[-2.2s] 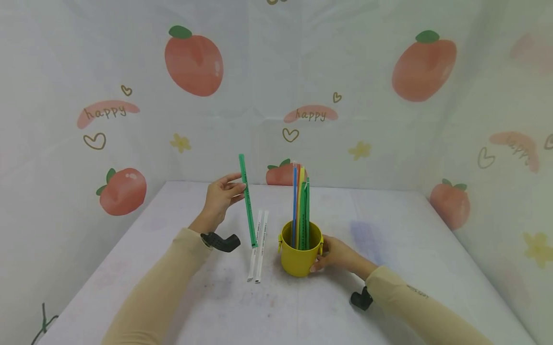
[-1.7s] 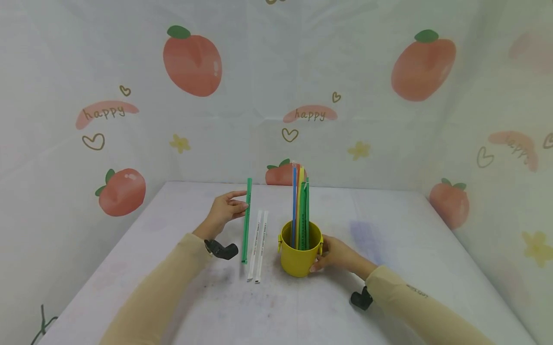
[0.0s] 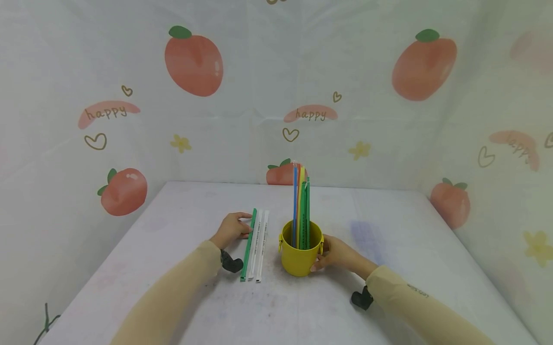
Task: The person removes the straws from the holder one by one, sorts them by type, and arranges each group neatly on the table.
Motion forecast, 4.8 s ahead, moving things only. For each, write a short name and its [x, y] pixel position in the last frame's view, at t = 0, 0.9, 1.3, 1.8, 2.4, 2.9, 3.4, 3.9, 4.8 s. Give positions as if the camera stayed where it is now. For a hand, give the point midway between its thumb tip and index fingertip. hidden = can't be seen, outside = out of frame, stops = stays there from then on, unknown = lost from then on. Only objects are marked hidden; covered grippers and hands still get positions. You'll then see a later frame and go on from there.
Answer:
green wrapped straw: [249, 243] [250, 244] [249, 243] [249, 244] [249, 243] [251, 227] stops
left hand: [249, 225] [248, 226] [248, 226] [248, 226] [248, 225] [250, 211] [263, 197] [285, 199] [299, 211]

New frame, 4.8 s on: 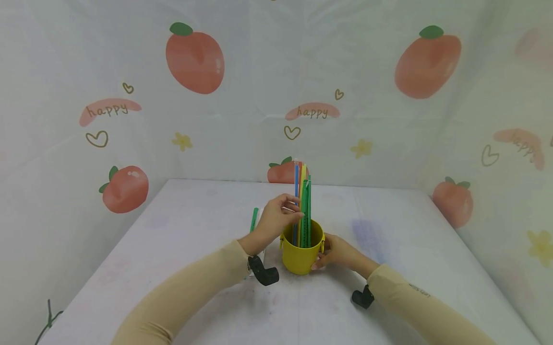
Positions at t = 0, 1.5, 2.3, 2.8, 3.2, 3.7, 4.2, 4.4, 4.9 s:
green wrapped straw: [306, 214] [306, 214] [308, 214] [307, 215] [299, 206] [284, 189] [258, 181] [251, 186] [242, 208]
left hand: [300, 209] [302, 211] [304, 215] [303, 215] [296, 199] [275, 172] [246, 158] [240, 165] [237, 188]

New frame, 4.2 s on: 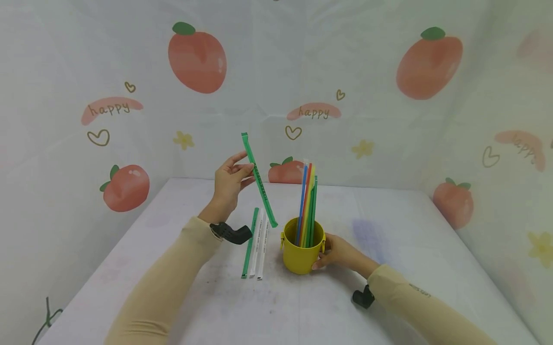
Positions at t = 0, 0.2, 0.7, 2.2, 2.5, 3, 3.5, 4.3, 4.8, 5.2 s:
green wrapped straw: [259, 180] [252, 185] [242, 207] [244, 239] stops
left hand: [247, 157] [242, 164] [238, 188] [243, 222] stops

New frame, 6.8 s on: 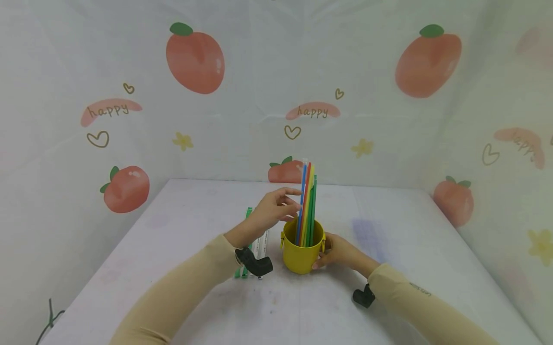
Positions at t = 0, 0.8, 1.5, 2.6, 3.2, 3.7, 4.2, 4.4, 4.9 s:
green wrapped straw: [314, 211] [314, 211] [319, 210] [320, 205] [297, 181] [266, 172] [243, 196] [239, 210] [238, 230]
left hand: [299, 201] [311, 211] [318, 217] [318, 215] [294, 181] [262, 162] [239, 183] [235, 197] [234, 216]

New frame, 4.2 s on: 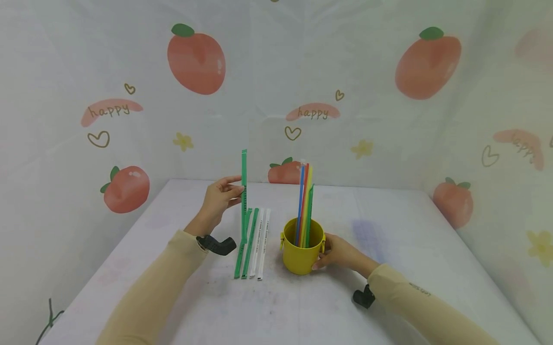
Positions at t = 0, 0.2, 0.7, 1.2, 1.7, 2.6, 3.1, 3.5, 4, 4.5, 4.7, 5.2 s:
green wrapped straw: [244, 196] [239, 211] [238, 231] [235, 238] [235, 241] [236, 241] [236, 242] [237, 242] [236, 242] [241, 219] stops
left hand: [239, 183] [235, 197] [234, 216] [233, 226] [233, 229] [234, 230] [233, 232] [233, 232] [233, 232] [233, 223] [235, 211] [267, 192]

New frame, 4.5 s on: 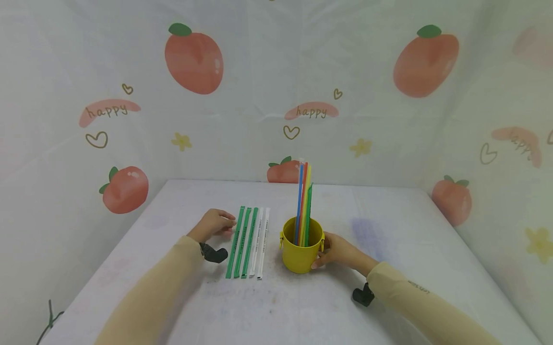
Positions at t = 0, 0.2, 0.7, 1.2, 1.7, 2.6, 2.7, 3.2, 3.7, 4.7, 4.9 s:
green wrapped straw: [308, 216] [308, 216] [308, 216] [308, 216] [308, 216] [312, 215] [314, 214] [317, 214] [320, 214] [315, 207] [309, 203]
left hand: [232, 223] [235, 211] [266, 191] [296, 202] [305, 209] [309, 210] [310, 212] [315, 217] [318, 221] [311, 210] [305, 201]

